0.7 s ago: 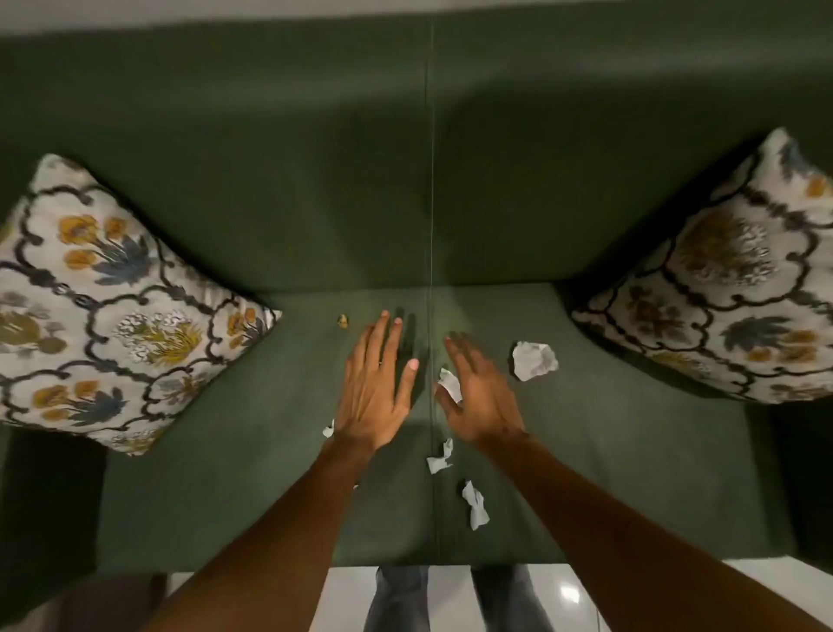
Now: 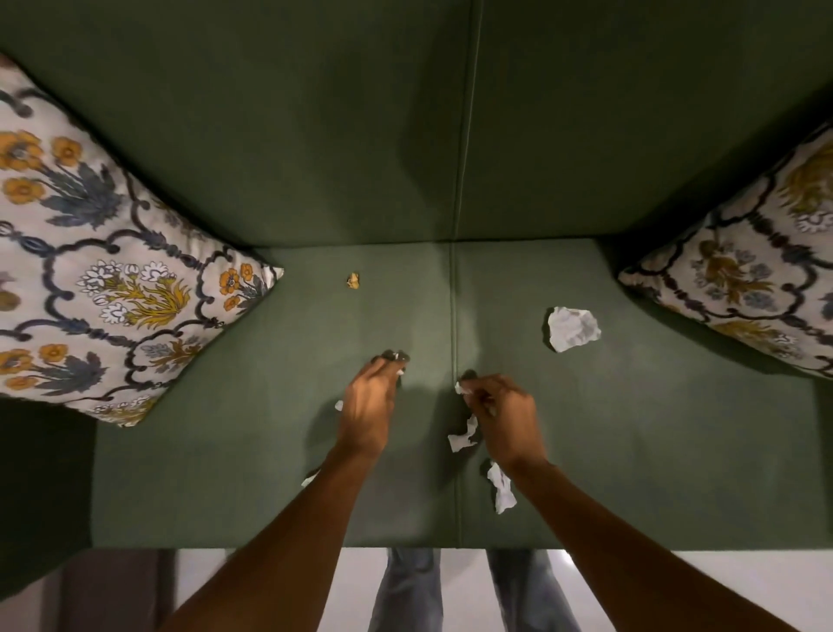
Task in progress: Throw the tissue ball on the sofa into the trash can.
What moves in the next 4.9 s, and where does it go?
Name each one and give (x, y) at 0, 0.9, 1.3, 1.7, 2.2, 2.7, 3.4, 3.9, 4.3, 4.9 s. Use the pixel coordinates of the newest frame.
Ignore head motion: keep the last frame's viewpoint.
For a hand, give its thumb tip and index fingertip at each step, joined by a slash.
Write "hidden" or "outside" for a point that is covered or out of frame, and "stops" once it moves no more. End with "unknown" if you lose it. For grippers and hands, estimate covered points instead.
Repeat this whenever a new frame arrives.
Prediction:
large crumpled white tissue: (573, 328) (573, 328) (573, 328) (573, 328) (573, 328) (573, 328) (573, 328) (573, 328) (542, 323) (353, 481)
long white tissue scrap: (310, 480) (310, 480) (310, 480) (310, 480) (310, 480) (310, 480) (336, 473) (361, 394) (375, 296) (334, 496)
twisted white tissue scrap: (501, 487) (501, 487) (501, 487) (501, 487) (501, 487) (501, 487) (502, 480) (525, 390) (524, 339) hidden
small white tissue wad: (461, 387) (425, 460) (274, 589) outside hidden hidden hidden hidden hidden hidden
bent white tissue scrap: (463, 437) (432, 468) hidden hidden hidden hidden hidden hidden hidden hidden
tiny white tissue ball: (340, 405) (349, 467) outside hidden hidden hidden hidden hidden hidden hidden
left hand: (392, 381)/(402, 361) (350, 458)/(356, 452) (231, 615)/(236, 604) outside outside outside (352, 508)/(342, 462) (347, 408)/(357, 397) (353, 305)/(368, 297) (319, 513)/(326, 507)
right hand: (473, 398)/(464, 388) (432, 460)/(428, 460) (276, 593)/(276, 589) outside outside outside (482, 504)/(505, 467) (516, 398)/(522, 391) (530, 347)/(533, 336) (358, 493)/(357, 478)

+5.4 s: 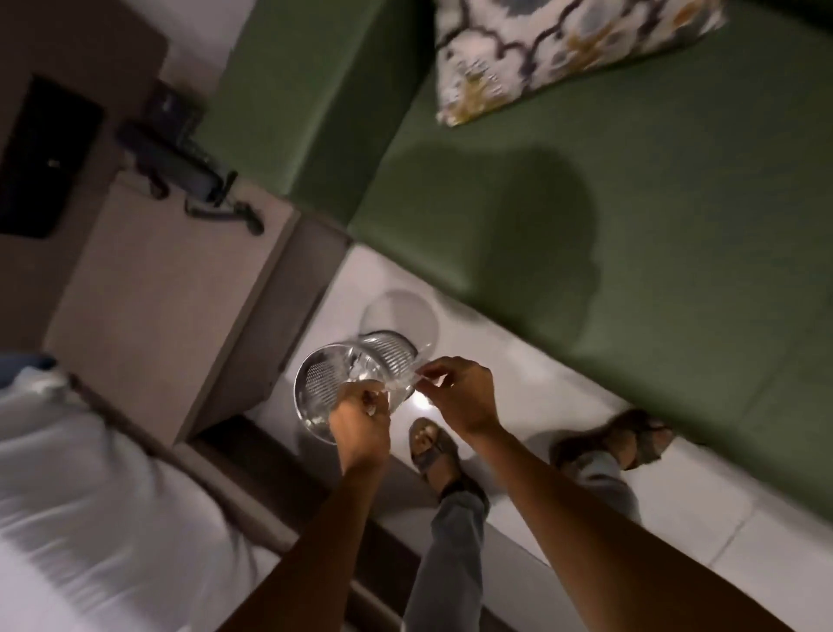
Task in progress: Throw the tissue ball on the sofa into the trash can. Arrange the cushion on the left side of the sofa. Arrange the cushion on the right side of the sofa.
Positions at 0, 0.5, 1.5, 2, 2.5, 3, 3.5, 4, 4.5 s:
floral patterned cushion: (560, 46) (560, 46) (560, 46) outside outside outside outside stops
left hand: (381, 396)/(381, 391) (329, 415)/(310, 384) (674, 182)/(606, 161) outside/(409, 23) outside outside outside outside outside
right hand: (413, 380)/(417, 376) (341, 414)/(344, 387) (739, 184)/(751, 169) outside outside outside outside outside outside

